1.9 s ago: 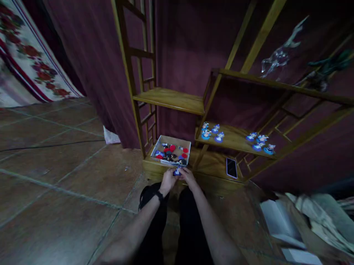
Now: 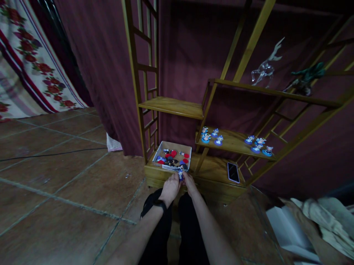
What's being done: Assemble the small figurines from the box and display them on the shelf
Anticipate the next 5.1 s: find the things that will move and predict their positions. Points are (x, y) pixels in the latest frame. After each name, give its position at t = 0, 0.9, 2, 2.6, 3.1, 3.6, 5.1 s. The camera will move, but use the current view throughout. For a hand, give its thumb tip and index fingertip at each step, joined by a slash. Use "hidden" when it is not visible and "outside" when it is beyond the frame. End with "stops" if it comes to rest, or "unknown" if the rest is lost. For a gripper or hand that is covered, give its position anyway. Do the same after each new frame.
left hand: (181, 182)/(179, 176) (177, 180)/(178, 173) (179, 176)/(180, 177) stops

